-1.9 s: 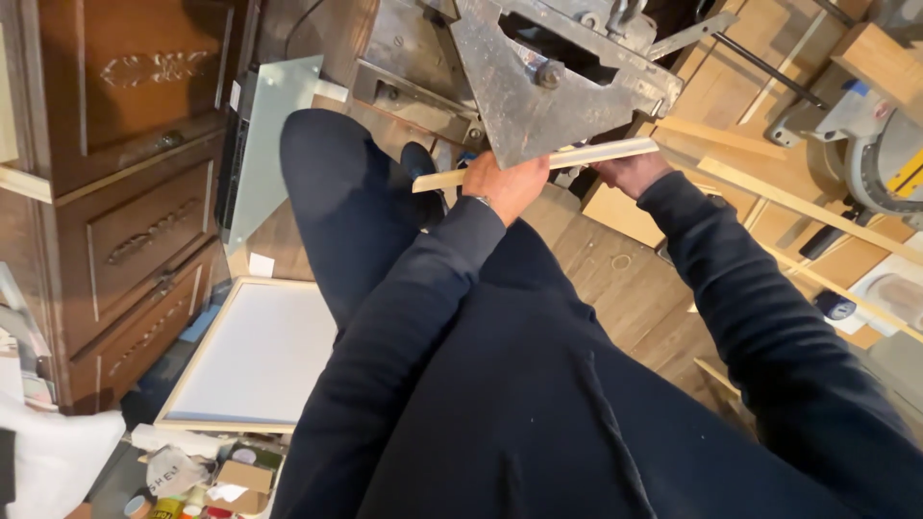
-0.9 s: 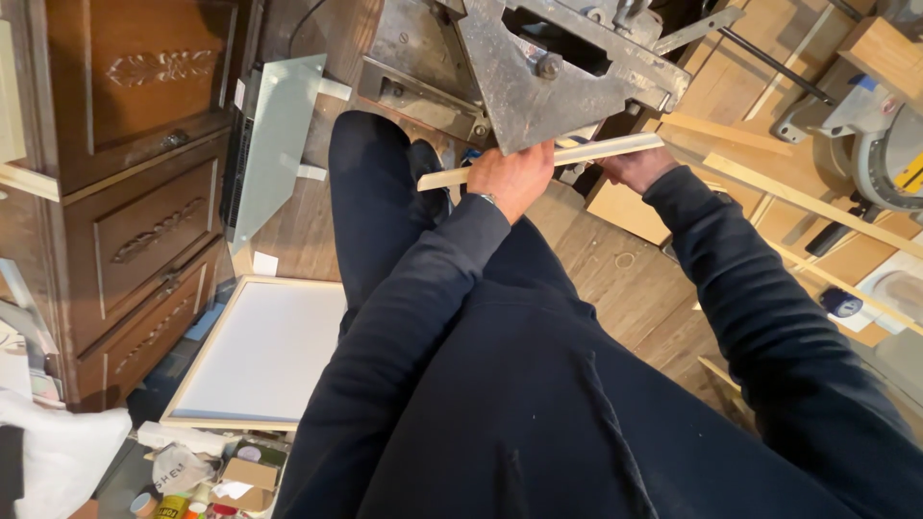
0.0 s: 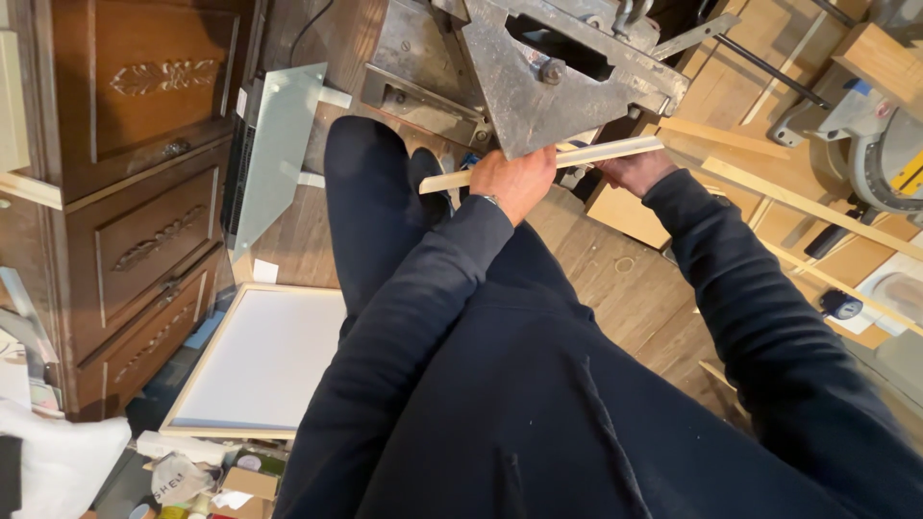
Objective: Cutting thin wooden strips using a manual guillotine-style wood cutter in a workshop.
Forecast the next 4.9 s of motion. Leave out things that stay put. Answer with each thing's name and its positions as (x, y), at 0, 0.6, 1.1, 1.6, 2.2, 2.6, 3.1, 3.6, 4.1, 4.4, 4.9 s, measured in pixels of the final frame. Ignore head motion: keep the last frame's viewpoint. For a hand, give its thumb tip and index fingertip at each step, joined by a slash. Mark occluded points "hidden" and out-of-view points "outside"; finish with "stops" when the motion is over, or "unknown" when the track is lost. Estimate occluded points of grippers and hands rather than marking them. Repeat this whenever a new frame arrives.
left hand: (539, 154)/(538, 148) (535, 154)/(537, 145) (538, 153)/(539, 144) (538, 154)/(541, 142) (542, 146)/(538, 139) (541, 150)/(538, 135) (543, 150)/(541, 140) (541, 149)/(540, 138) (543, 150)/(541, 139) (544, 150)/(543, 134) (544, 157)/(556, 131)
right hand: (593, 155)/(601, 164) (597, 157)/(603, 166) (600, 157)/(602, 160) (596, 151)/(600, 155) (592, 151)/(596, 152) (593, 149)/(597, 156) (596, 153)/(596, 151) (593, 153)/(598, 153) (594, 154)/(602, 160) (594, 152)/(602, 156) (617, 168)/(611, 171)

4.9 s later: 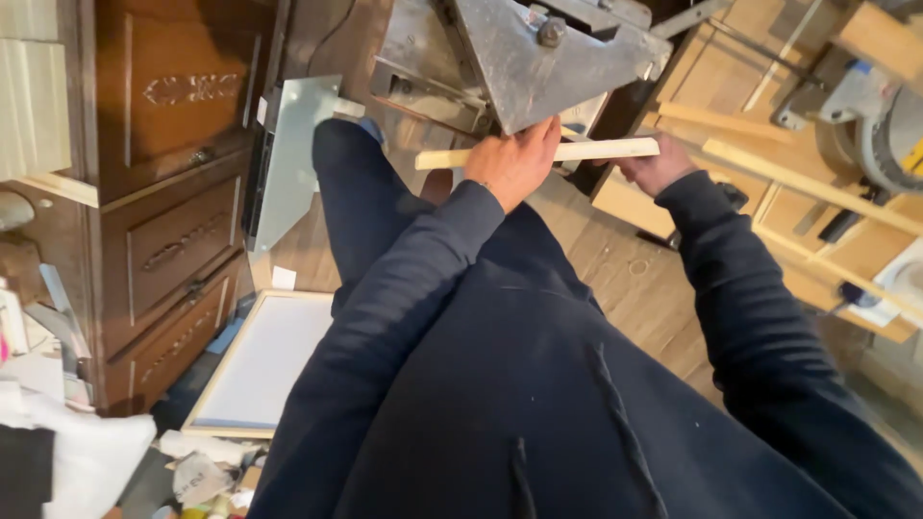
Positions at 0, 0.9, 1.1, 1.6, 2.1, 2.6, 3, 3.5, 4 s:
short wooden strip: (539, 153) (281, 178) (336, 241) (264, 92) outside (272, 3) (220, 50) (285, 21) (328, 46)
long wooden strip: (790, 247) (583, 307) (537, 315) (546, 247) (582, 146) (543, 145) (533, 140) (540, 135) (544, 137)
left hand: (533, 147)/(544, 123) (278, 208)/(264, 201) (335, 249)/(319, 229) (274, 119)/(256, 116) (269, 39)/(258, 32) (271, 35)/(256, 28) (230, 40)/(250, 47) (270, 86)/(278, 67) (296, 37)/(311, 36)
right hand: (609, 161)/(604, 165) (466, 244)/(479, 255) (403, 246)/(418, 240) (523, 236)/(530, 230) (570, 144)/(580, 142) (498, 129)/(498, 101) (484, 119)/(485, 90) stops

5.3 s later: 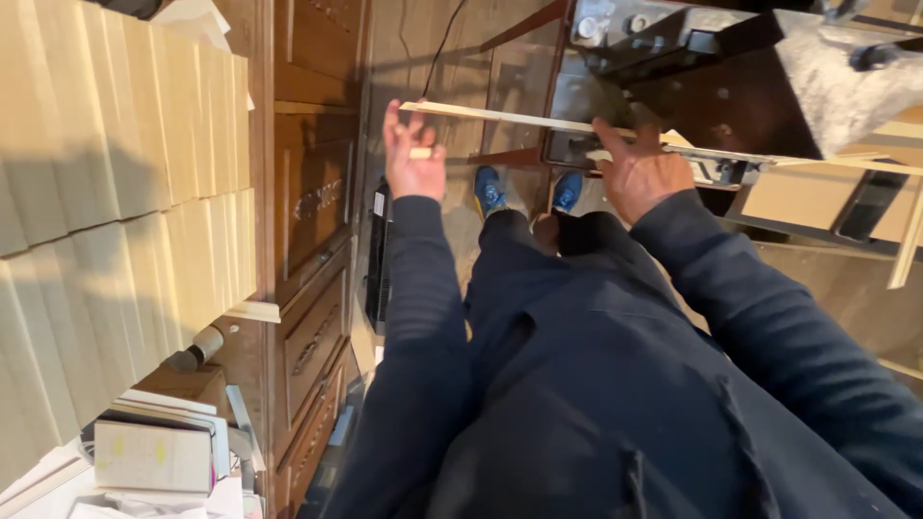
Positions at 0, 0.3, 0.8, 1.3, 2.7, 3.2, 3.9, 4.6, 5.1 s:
short wooden strip: (531, 121) (531, 119) (531, 120) (528, 123) (536, 116) (541, 115) stops
long wooden strip: (692, 150) (688, 150) (687, 149) (688, 149) (688, 141) (697, 140) (733, 129) (757, 128) (759, 127)
left hand: (397, 127)/(392, 101) (405, 116)/(400, 103) (411, 118)/(408, 106) (413, 117)/(410, 103) (417, 112)/(415, 100) (420, 110)/(418, 97) (431, 172)/(428, 163) (592, 90)/(598, 81) (602, 112)/(601, 110)
right hand: (603, 167)/(601, 122) (601, 170)/(598, 122) (595, 168)/(587, 120) (593, 169)/(584, 120) (596, 163)/(588, 117) (605, 164)/(596, 114) (612, 154)/(613, 108) (628, 147)/(628, 120) (631, 149)/(634, 117)

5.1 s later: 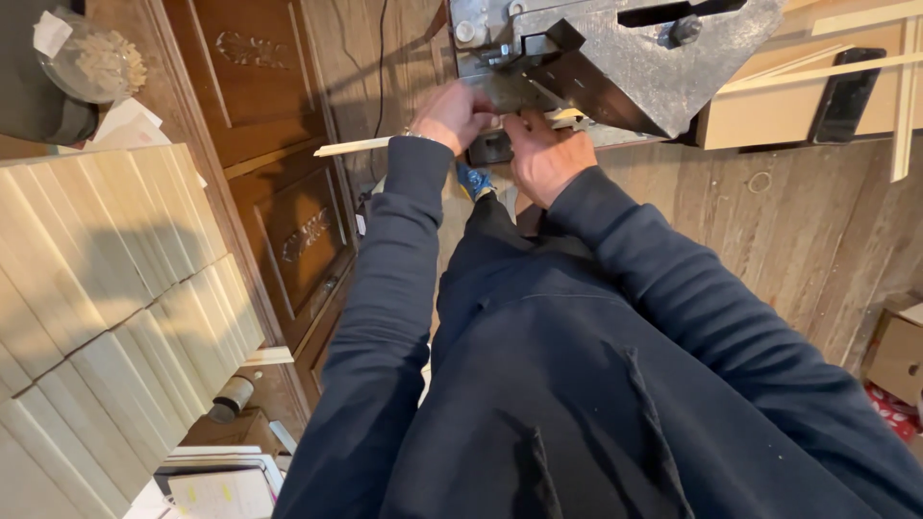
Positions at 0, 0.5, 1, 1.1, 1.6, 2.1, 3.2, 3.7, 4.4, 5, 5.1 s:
short wooden strip: (433, 134) (444, 131) (453, 129) (454, 131) (456, 130) (461, 130) (472, 132) stops
long wooden strip: (642, 101) (656, 96) (672, 94) (672, 95) (674, 94) (677, 94) (691, 94) (697, 92) (710, 85) stops
left hand: (492, 115)/(493, 111) (497, 119)/(498, 109) (505, 121)/(507, 111) (506, 120)/(509, 111) (507, 119)/(511, 110) (518, 117)/(523, 110) (534, 115)/(534, 114) (534, 114)/(536, 113) (532, 110)/(536, 106) stops
right hand: (517, 154)/(511, 123) (658, 140)/(658, 159) (727, 77)/(717, 99) (724, 78)/(717, 98) (714, 88)/(710, 97) (728, 78)/(711, 95) (723, 79)/(702, 105) (722, 115)/(709, 126) (684, 97)/(683, 83) (652, 99)/(649, 81) (651, 99)/(649, 81)

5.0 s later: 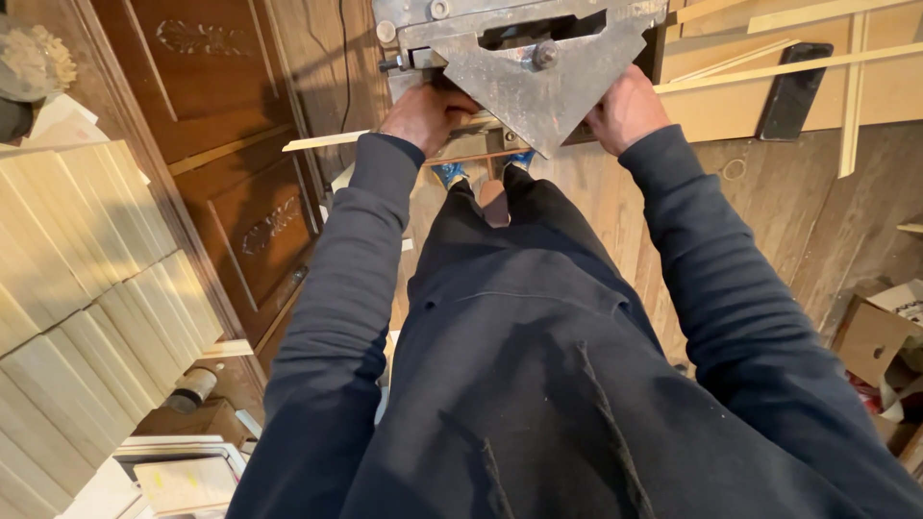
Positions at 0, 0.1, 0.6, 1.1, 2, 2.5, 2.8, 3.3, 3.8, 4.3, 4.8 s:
long wooden strip: (635, 92) (635, 91) (636, 94) (636, 92) (640, 93) (639, 90) (622, 74) (618, 86) (620, 79) (617, 83) (622, 87)
right hand: (583, 104)/(580, 85) (583, 103)/(581, 85) (578, 112)/(573, 84) (570, 114)/(569, 82) (567, 112)/(561, 85) (557, 120)/(566, 75) (557, 108)/(564, 74) (562, 110)/(576, 76) (578, 106)/(573, 77) (579, 105)/(572, 87) (575, 110)/(571, 88)

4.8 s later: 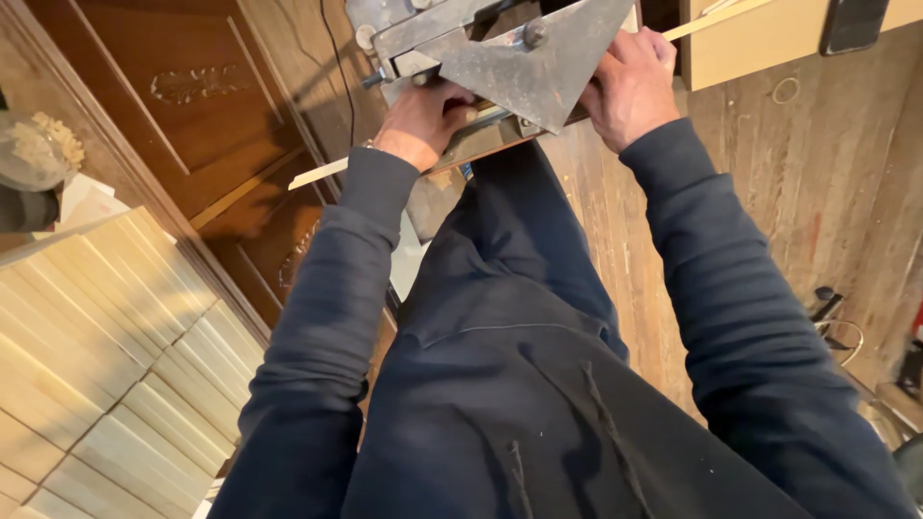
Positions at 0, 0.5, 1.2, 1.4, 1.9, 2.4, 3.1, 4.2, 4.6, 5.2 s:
short wooden strip: (397, 147) (397, 148) (403, 149) (404, 149) (396, 149) (396, 142) (392, 168) stops
long wooden strip: (635, 50) (636, 45) (640, 43) (640, 44) (633, 46) (623, 49) (611, 72) (630, 69) (648, 65) (638, 67)
left hand: (471, 110)/(467, 99) (470, 108)/(467, 98) (473, 111)/(469, 100) (473, 111)/(470, 97) (471, 108)/(467, 98) (468, 108)/(463, 97) (458, 107)/(454, 99) (454, 127)/(452, 124) (451, 135)/(452, 132) (456, 137)/(454, 127)
right hand: (584, 87)/(573, 65) (584, 83)/(579, 63) (581, 86)/(586, 69) (582, 86)/(590, 69) (584, 84)/(576, 61) (581, 82)/(572, 51) (577, 117)/(571, 70) (565, 110)/(571, 78) (556, 113)/(558, 86) (567, 111)/(565, 84)

